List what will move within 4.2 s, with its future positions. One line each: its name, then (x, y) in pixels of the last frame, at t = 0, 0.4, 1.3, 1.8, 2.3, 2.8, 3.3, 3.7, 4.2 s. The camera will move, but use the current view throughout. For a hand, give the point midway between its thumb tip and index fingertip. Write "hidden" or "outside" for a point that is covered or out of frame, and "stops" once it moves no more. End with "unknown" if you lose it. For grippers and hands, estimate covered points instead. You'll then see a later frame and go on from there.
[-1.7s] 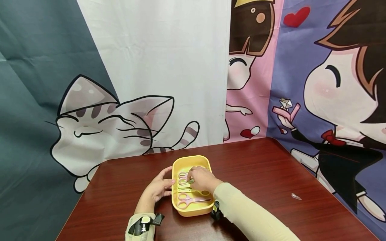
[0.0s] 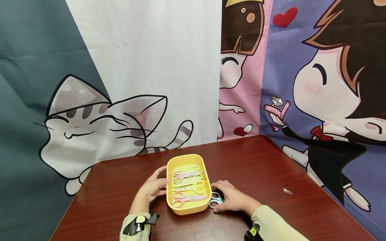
blue-handled scissors: (218, 200) (218, 199) (209, 172) (186, 172) (179, 180) (180, 188) (179, 193) stops
right hand: (211, 200) (211, 201) (203, 174) (180, 175) (172, 184) (174, 192) (174, 197) stops

